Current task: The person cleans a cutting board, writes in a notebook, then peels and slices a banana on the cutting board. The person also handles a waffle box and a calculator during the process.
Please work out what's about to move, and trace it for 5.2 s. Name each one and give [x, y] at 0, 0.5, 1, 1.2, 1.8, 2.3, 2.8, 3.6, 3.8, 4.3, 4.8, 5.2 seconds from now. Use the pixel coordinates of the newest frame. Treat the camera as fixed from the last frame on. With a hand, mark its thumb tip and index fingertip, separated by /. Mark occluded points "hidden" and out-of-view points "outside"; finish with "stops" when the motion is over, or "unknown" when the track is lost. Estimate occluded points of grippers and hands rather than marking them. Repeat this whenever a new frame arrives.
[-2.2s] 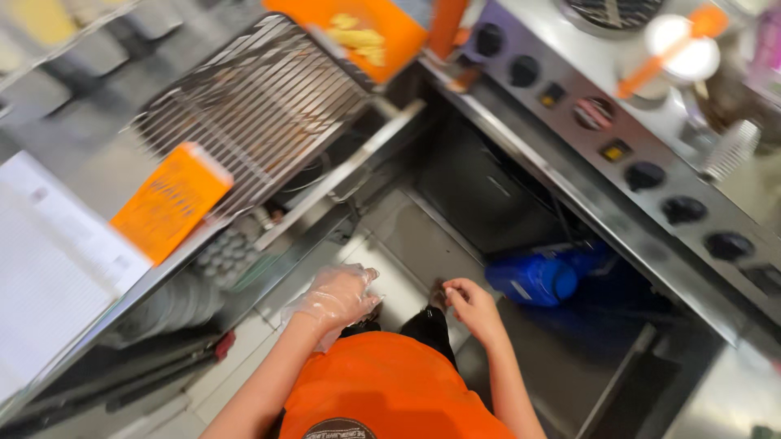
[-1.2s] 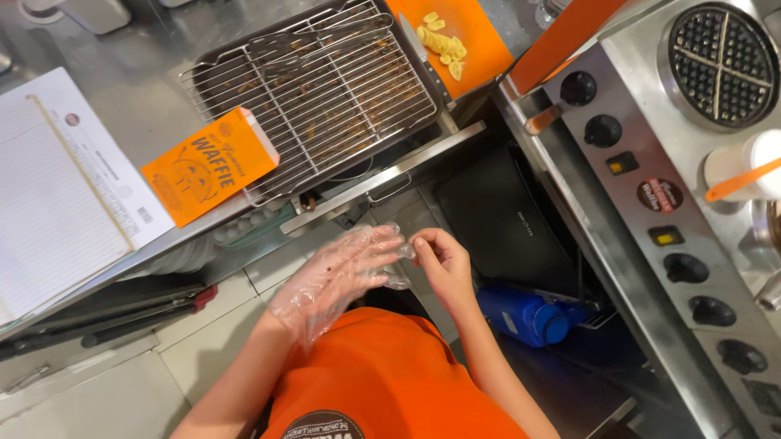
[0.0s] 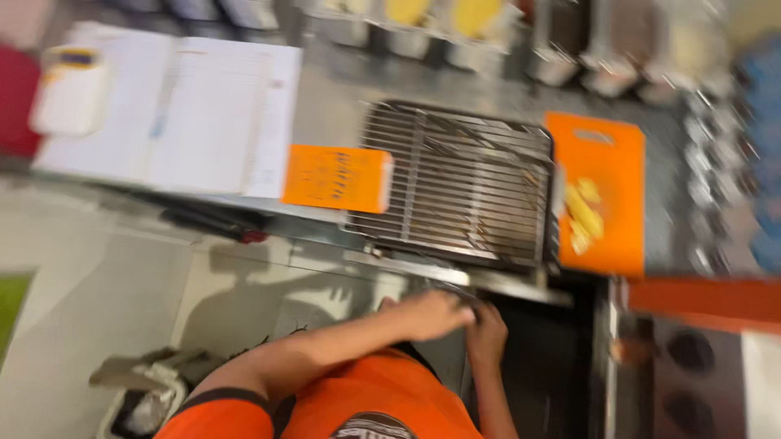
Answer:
blue and clear ballpoint pen: [162, 107] [162, 107] [162, 107] [162, 107] [164, 71] [127, 27] [140, 29] [129, 24] [129, 31] [124, 30] [146, 76] [132, 85]
clear plastic glove: [464, 305] [472, 311] [456, 313] [451, 285] stops
left hand: [465, 319]/[458, 315] [452, 316]/[457, 299] [440, 313]/[444, 300] [343, 283]/[355, 283] [194, 110]/[184, 111] [170, 61]/[158, 56] [177, 64]/[166, 57] [170, 63]/[159, 56] [169, 67]/[160, 60] [167, 69]/[160, 61] [185, 105]/[175, 108] [91, 96]/[91, 88]
right hand: [468, 307]/[474, 301] [476, 304]/[486, 290] [468, 305]/[468, 285] [467, 314]/[470, 299] [239, 161]/[226, 135] [243, 172]/[232, 144] [247, 171]/[238, 148] [249, 170]/[239, 148] [249, 168]/[240, 147] [250, 166]/[241, 146] stops

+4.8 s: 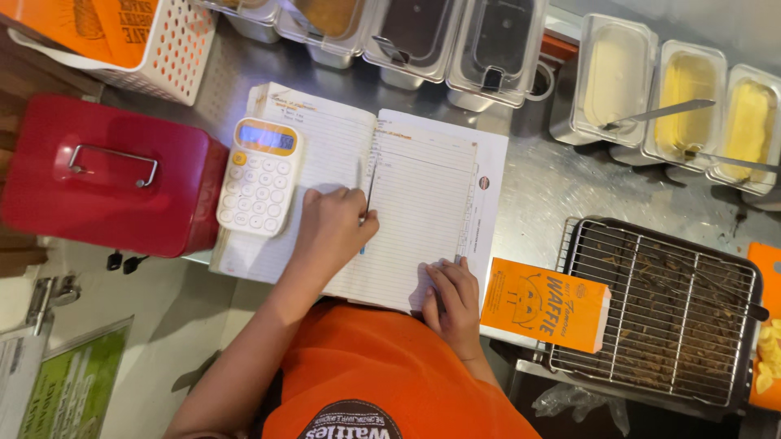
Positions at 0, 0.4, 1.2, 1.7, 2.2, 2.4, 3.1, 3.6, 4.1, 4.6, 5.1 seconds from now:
stack of orange paper waffle bags: [98, 27] [98, 27] [98, 27] [98, 27] [98, 27] [98, 27] outside outside outside [467, 296] [444, 268]
left hand: [372, 212]/[360, 214] [258, 182]/[256, 168] [238, 199]/[244, 183] [246, 221]/[238, 211] [278, 218]/[283, 193] [227, 184]/[231, 168] outside outside outside [411, 301]/[448, 272] [421, 263]/[437, 221]
right hand: [432, 288]/[431, 268] [434, 289]/[433, 270] [434, 287]/[430, 268] [433, 286]/[429, 268] [434, 287]/[432, 268] [434, 286]/[432, 268] [434, 285]/[432, 266] [432, 283]/[429, 264] [434, 275]/[437, 252] [454, 280]/[464, 262] [431, 272]/[449, 250]

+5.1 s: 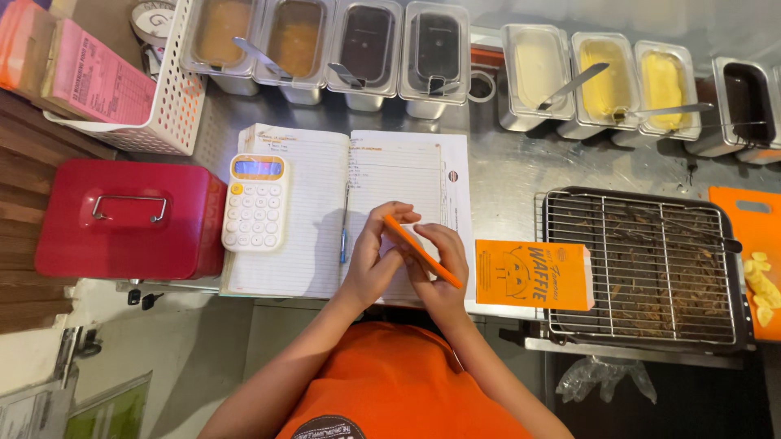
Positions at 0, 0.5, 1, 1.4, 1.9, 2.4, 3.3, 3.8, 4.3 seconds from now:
stack of orange paper waffle bags: [422, 250] [425, 257] [445, 274] [451, 275] [451, 276] [451, 277] [264, 137] [150, 75] [108, 88]
left hand: [400, 247]/[405, 208] [399, 246]/[384, 197] [424, 284]/[440, 279] [426, 288]/[444, 285] [416, 313]/[440, 285] [418, 309]/[437, 283] [197, 142]/[194, 132] [108, 50]/[105, 45] [157, 49]/[136, 15]
right hand: [412, 257]/[421, 231] [439, 257]/[433, 232] [460, 253]/[448, 238] [467, 256]/[454, 239] [464, 260]/[453, 240] [465, 262]/[456, 242] [419, 270]/[414, 229] [433, 266]/[423, 245] [442, 266]/[433, 245]

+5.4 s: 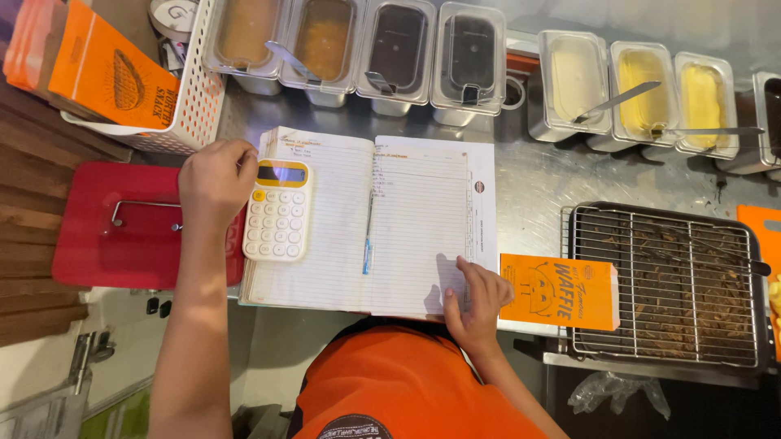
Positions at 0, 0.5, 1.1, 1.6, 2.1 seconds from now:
left hand: [251, 154]/[250, 153] [252, 153]/[250, 154] [243, 153]/[243, 151] [236, 137]/[240, 134] [549, 396]/[550, 396]
right hand: [448, 290]/[459, 260] [457, 286]/[468, 266] [452, 290]/[464, 267] [465, 334]/[474, 316] outside/[527, 426]

